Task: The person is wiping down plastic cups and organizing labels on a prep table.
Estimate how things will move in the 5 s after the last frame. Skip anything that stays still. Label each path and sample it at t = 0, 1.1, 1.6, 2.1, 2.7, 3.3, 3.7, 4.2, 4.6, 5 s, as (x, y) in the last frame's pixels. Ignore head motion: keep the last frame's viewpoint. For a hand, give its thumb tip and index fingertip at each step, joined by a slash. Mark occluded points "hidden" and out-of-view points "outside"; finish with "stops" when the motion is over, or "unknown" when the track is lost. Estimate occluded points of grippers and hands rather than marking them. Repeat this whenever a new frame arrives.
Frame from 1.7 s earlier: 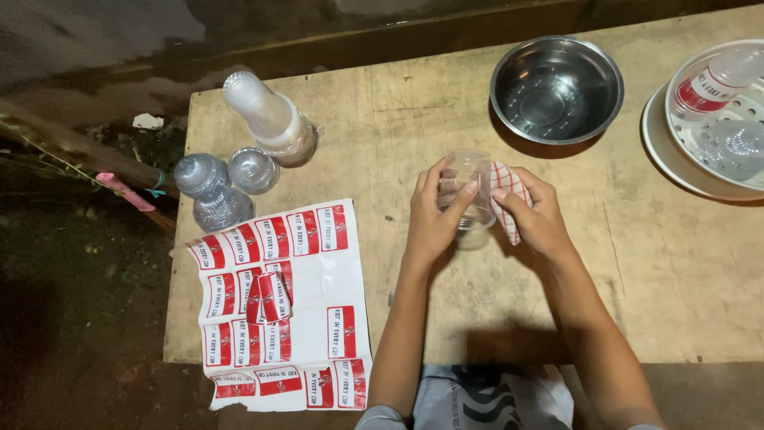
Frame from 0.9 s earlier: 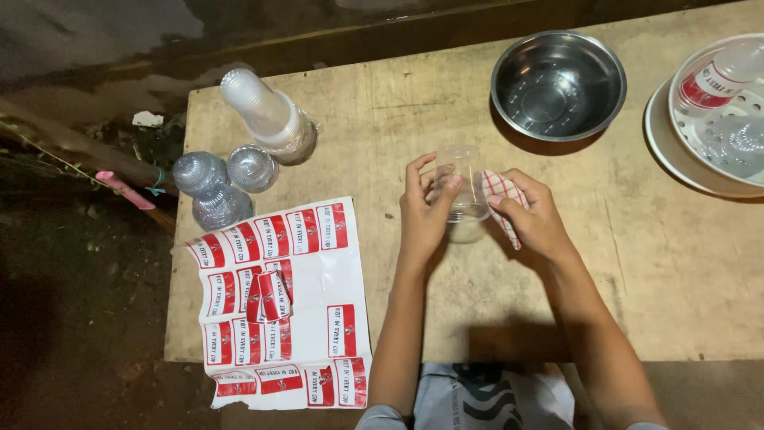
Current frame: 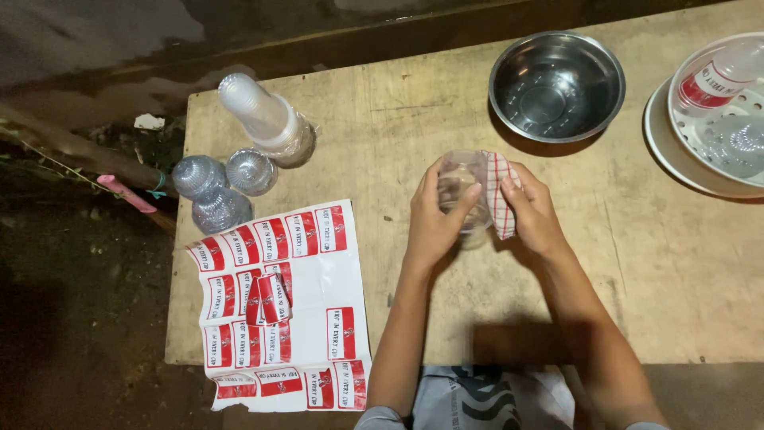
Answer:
left hand: (481, 190)/(451, 156) (464, 179)/(452, 152) (469, 182)/(444, 150) (468, 184)/(440, 148) (458, 184)/(448, 143) (471, 182)/(438, 146) (479, 182)/(444, 154) (462, 177)/(453, 146) (474, 189)/(450, 153) (474, 187)/(444, 151)
right hand: (502, 175)/(481, 164) (505, 166)/(493, 150) (492, 187)/(483, 185) (499, 185)/(489, 187) (513, 160)/(491, 136) (494, 196)/(478, 177) (497, 178)/(480, 157) (494, 189)/(488, 154) (494, 207)/(481, 189) (507, 192)/(487, 176)

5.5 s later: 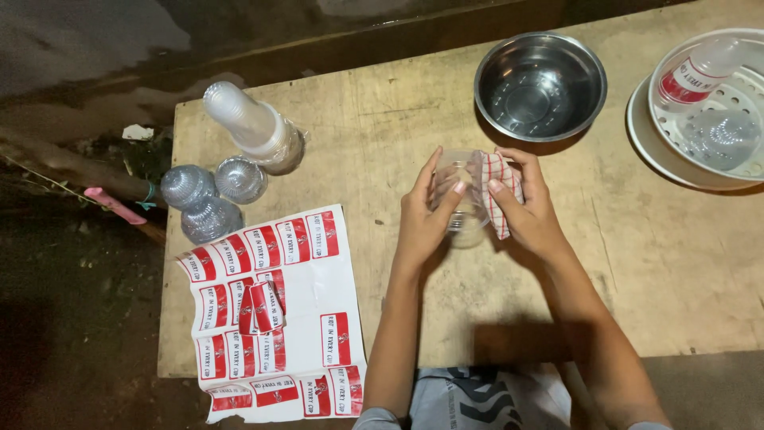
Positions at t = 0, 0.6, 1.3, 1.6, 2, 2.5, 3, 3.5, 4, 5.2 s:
clear plastic cup: (462, 189) (461, 188) (460, 187) (447, 185) (452, 189) (449, 185) (446, 185) (460, 188) (457, 185) (453, 189)
red and white checked cloth: (500, 190) (503, 186) (501, 184) (492, 198) (492, 184) (489, 192) (492, 199) (496, 174) (499, 190) (495, 189)
left hand: (464, 185)/(440, 147) (489, 202)/(440, 154) (473, 189)/(436, 151) (452, 185)/(424, 152) (450, 189)/(432, 158) (449, 181)/(430, 155) (449, 177)/(429, 149) (459, 182)/(442, 151) (447, 179)/(432, 155) (470, 196)/(436, 157)
right hand: (495, 183)/(498, 149) (496, 180)/(495, 157) (490, 180)/(490, 156) (479, 197)/(476, 177) (480, 182)/(479, 159) (477, 190)/(474, 170) (481, 200)/(476, 181) (489, 171)/(490, 142) (488, 189)/(486, 162) (479, 188)/(479, 156)

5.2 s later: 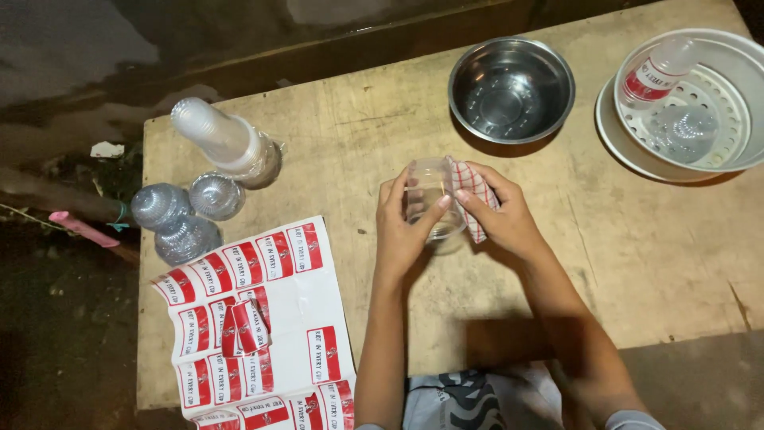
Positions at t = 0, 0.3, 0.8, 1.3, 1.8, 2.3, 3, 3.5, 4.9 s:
left hand: (448, 203)/(413, 166) (436, 194)/(394, 160) (438, 195)/(407, 163) (426, 195)/(405, 163) (426, 196)/(405, 163) (440, 201)/(415, 163) (432, 198)/(405, 170) (449, 214)/(427, 171) (449, 224)/(441, 184)
right hand: (457, 194)/(455, 163) (456, 203)/(448, 177) (461, 190)/(456, 164) (456, 184)/(451, 158) (461, 207)/(453, 190) (471, 179)/(465, 156) (465, 204)/(459, 196) (474, 176)/(466, 159) (467, 204)/(461, 175)

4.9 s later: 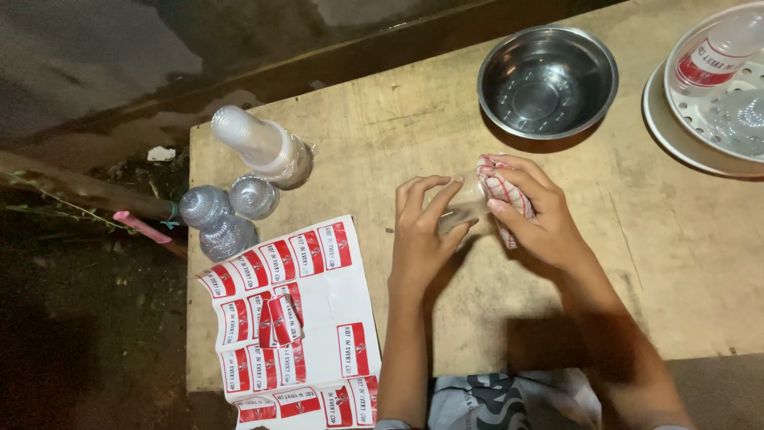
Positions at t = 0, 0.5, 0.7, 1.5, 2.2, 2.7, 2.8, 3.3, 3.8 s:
red and white checked cloth: (505, 197) (515, 199) (515, 199) (514, 219) (514, 206) (514, 216) (515, 216) (516, 201) (503, 197)
left hand: (472, 222)/(461, 182) (485, 219)/(443, 169) (478, 216)/(427, 168) (408, 212)/(405, 162) (411, 210)/(416, 165) (417, 200)/(406, 160) (419, 199)/(407, 159) (419, 210)/(413, 164) (430, 200)/(404, 155)
right hand: (489, 201)/(482, 172) (492, 203)/(502, 167) (496, 197)/(508, 166) (520, 208)/(497, 197) (509, 196)/(516, 163) (501, 201)/(496, 190) (502, 202)/(498, 190) (504, 186)/(503, 171) (496, 203)/(492, 162)

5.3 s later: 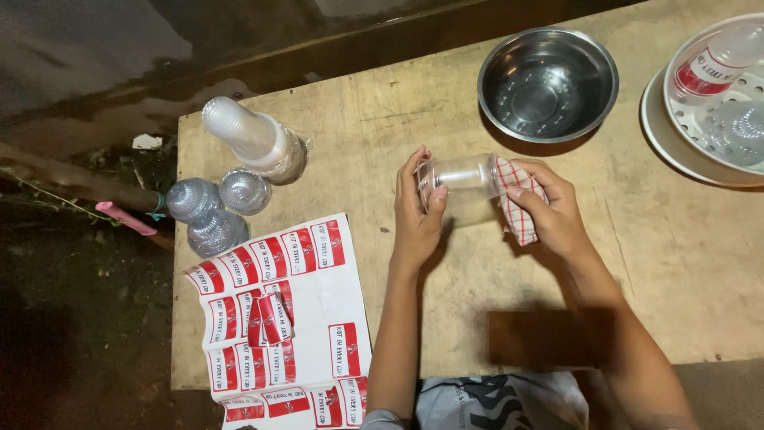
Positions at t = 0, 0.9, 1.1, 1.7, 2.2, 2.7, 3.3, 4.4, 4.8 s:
clear plastic cup: (460, 180) (445, 176) (444, 179) (452, 183) (446, 180) (462, 188) (449, 176) (460, 195) (459, 183)
red and white checked cloth: (519, 197) (505, 193) (507, 196) (508, 184) (508, 200) (518, 183) (513, 203) (510, 194) (504, 189)
left hand: (442, 187)/(423, 150) (428, 179)/(407, 146) (427, 182)/(409, 147) (437, 185)/(418, 147) (430, 183)/(409, 148) (449, 189)/(433, 150) (432, 182)/(411, 150) (437, 193)/(431, 160) (436, 186)/(424, 165)
right hand: (514, 189)/(510, 168) (494, 184)/(484, 162) (501, 187)/(487, 170) (501, 175)/(491, 149) (501, 192)/(488, 176) (510, 172)/(501, 145) (509, 198)/(503, 184) (514, 180)/(495, 160) (517, 174)/(507, 148)

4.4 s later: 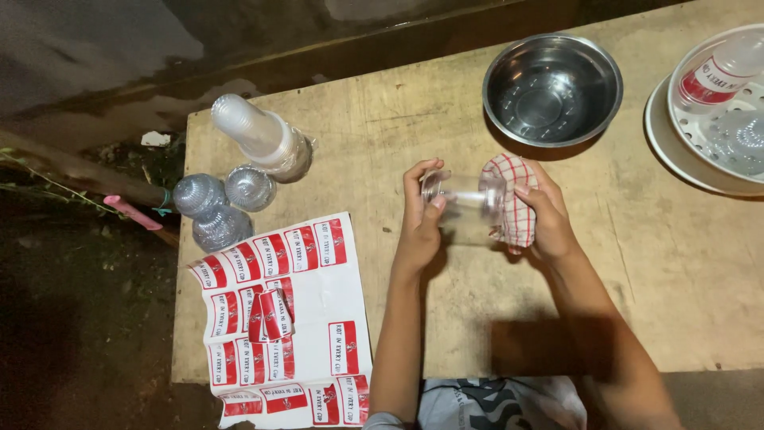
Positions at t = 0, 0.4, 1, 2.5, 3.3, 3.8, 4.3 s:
clear plastic cup: (463, 198) (462, 187) (478, 187) (473, 182) (444, 174) (464, 180) (452, 184)
red and white checked cloth: (512, 198) (507, 194) (509, 196) (509, 202) (506, 201) (483, 201) (486, 233)
left hand: (440, 195)/(435, 163) (439, 188)/(427, 168) (490, 215)/(456, 176) (490, 211)/(451, 166) (464, 198)/(441, 160) (478, 204)/(432, 161) (482, 204)/(432, 168)
right hand: (517, 184)/(498, 165) (520, 179)/(510, 153) (517, 182)/(508, 158) (509, 192)/(502, 162) (509, 204)/(524, 177) (473, 209)/(469, 185) (477, 228)/(459, 198)

